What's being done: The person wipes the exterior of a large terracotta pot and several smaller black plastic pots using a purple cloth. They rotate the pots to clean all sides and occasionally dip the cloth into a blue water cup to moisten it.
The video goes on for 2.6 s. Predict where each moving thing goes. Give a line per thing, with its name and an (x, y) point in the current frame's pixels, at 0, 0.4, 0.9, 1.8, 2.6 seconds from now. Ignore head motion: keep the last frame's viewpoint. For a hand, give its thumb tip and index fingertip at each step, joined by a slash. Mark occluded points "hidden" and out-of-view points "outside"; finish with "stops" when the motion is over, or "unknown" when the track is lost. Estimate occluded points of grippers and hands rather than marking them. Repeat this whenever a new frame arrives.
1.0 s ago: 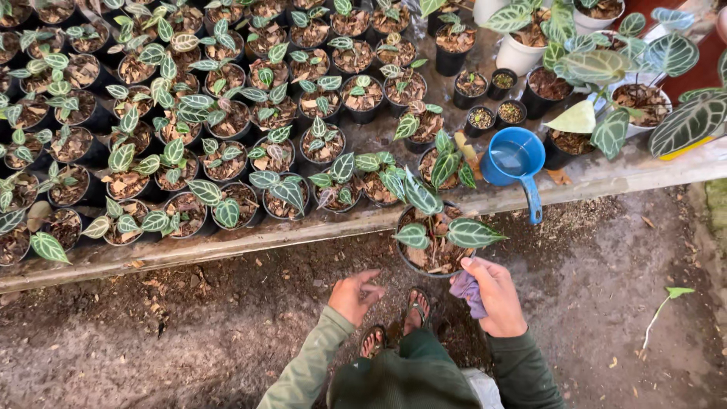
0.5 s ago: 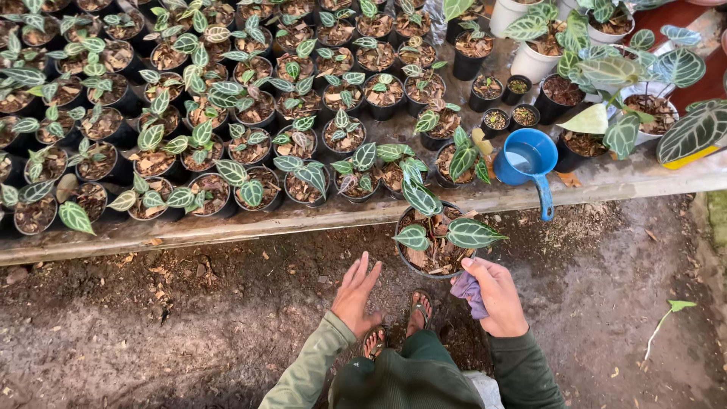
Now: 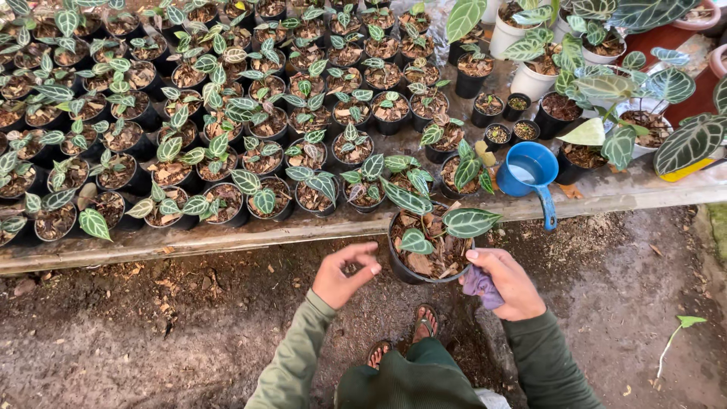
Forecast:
black plastic pot with veined-leaf plant: (429, 244) (427, 255) (418, 242) (410, 209) (424, 175)
purple cloth: (480, 286) (492, 277) (479, 259) (478, 240) (488, 212)
left hand: (378, 270)/(378, 242) (378, 286)/(415, 225) (388, 275)/(403, 211) (396, 243)/(393, 183) (422, 204)/(418, 160)
right hand: (475, 254)/(467, 265) (478, 242)/(467, 239) (465, 215)/(453, 216) (462, 214)/(462, 224) (488, 207)/(478, 192)

